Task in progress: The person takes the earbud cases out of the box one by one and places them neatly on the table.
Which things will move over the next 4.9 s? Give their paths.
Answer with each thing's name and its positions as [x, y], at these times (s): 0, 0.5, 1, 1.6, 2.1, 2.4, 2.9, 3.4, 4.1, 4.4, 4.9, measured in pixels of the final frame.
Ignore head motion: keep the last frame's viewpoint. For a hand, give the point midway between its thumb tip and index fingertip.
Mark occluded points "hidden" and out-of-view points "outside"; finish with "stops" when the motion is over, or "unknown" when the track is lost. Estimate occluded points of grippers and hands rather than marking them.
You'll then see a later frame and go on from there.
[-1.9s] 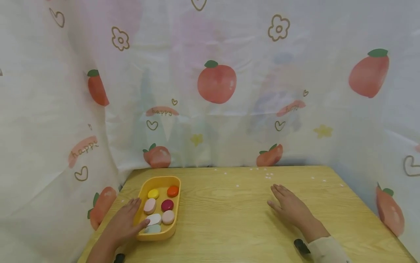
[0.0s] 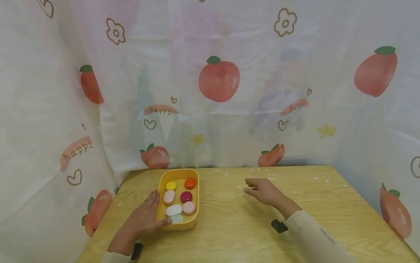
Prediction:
pale pink oval earbud case: [169, 197] [169, 197] [169, 197] [169, 197] [169, 197] [169, 197] [169, 197] [169, 197] [184, 188] [182, 191] [180, 195]
left hand: [173, 204] [173, 205] [175, 206] [179, 207] stops
right hand: [251, 184] [236, 178] [220, 178] [204, 179] [193, 183] [190, 185] [188, 186] unknown

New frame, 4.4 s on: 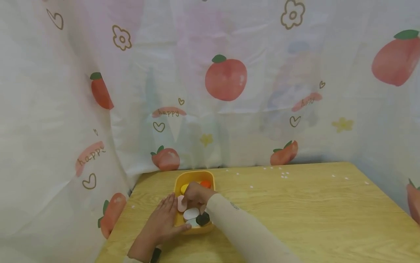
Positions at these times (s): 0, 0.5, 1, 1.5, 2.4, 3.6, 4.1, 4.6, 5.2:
pale pink oval earbud case: [182, 203] [182, 205] [182, 202] [185, 195] [201, 184] [230, 180] [237, 183] [240, 187] [242, 189]
right hand: [191, 202] [190, 201] [190, 198] [194, 191] [210, 180] [239, 176] [246, 179] [249, 183] [251, 185]

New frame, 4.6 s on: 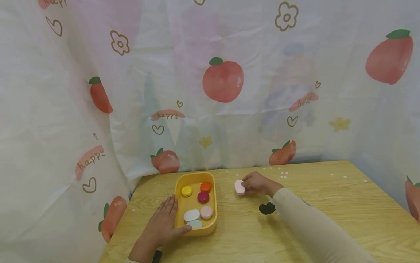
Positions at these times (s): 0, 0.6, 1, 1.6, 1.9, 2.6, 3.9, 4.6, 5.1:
right hand: [249, 184] [250, 185] [251, 186] [251, 186] [251, 186] [250, 177] [219, 176] [214, 181] [208, 187]

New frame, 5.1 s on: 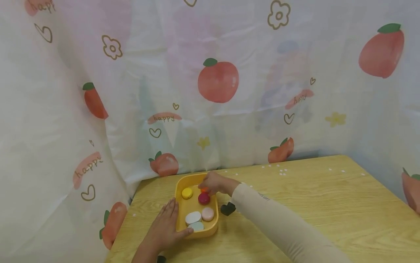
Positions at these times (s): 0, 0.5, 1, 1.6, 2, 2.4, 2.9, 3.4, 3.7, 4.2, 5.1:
magenta round earbud case: [204, 199] [204, 199] [201, 199] [194, 203] [193, 203] [192, 204] [192, 203] [190, 199] [189, 196] [193, 191] [199, 185]
right hand: [208, 188] [204, 186] [203, 189] [200, 204] [200, 203] [202, 204] [202, 202] [197, 198] [197, 194] [199, 189] [207, 183]

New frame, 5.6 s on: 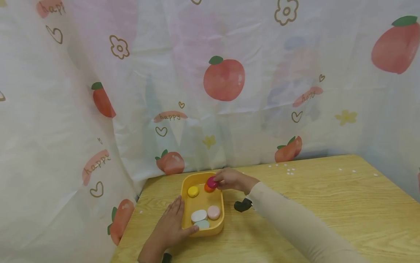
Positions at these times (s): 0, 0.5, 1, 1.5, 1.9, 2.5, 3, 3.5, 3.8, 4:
magenta round earbud case: [213, 183] [223, 181] [236, 182] [244, 181] [248, 181] [254, 181] [259, 183] [262, 186] stops
right hand: [220, 180] [230, 178] [243, 178] [251, 178] [255, 178] [261, 178] [266, 180] [269, 182] stops

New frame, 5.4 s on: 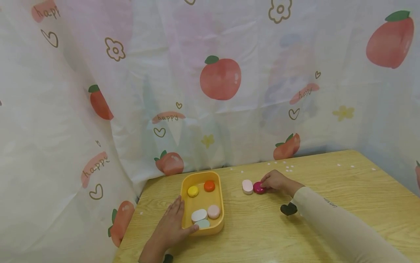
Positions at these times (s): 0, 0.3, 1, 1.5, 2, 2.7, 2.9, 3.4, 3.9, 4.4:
right hand: [268, 185] [268, 185] [269, 184] [264, 177] [249, 175] [231, 176] [228, 176] [221, 178] [215, 179] [212, 181]

